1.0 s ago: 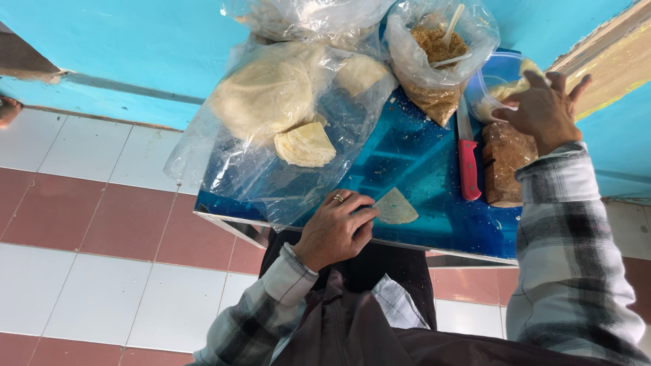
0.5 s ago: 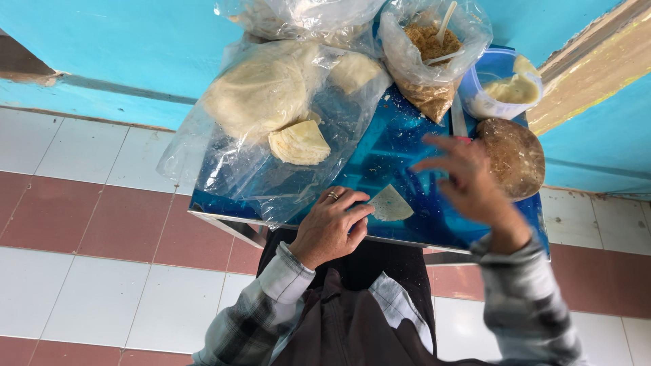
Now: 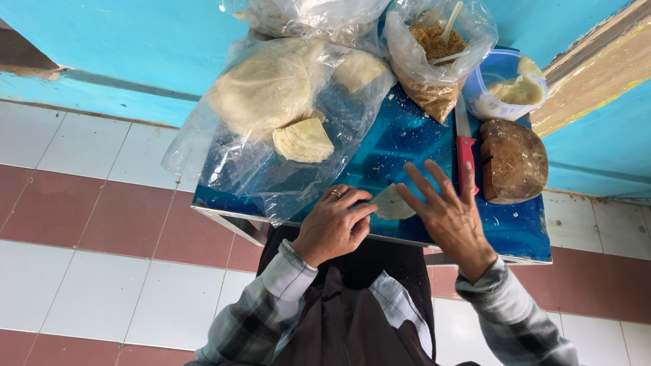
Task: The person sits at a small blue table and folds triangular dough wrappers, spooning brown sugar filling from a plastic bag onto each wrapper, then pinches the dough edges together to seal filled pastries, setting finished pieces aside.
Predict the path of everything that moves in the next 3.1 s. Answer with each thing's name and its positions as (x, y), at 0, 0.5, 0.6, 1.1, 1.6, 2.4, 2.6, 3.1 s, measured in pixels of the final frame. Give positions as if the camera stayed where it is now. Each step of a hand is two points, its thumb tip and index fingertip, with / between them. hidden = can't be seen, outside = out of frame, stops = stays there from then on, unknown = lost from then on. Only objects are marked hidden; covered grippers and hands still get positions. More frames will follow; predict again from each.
right hand: (426, 205)/(399, 185) (436, 199)/(405, 188) (438, 194)/(410, 182) (494, 115)/(502, 102) (455, 160)/(442, 145) (423, 201)/(395, 188) (443, 182)/(422, 169) (448, 46)/(452, 39)

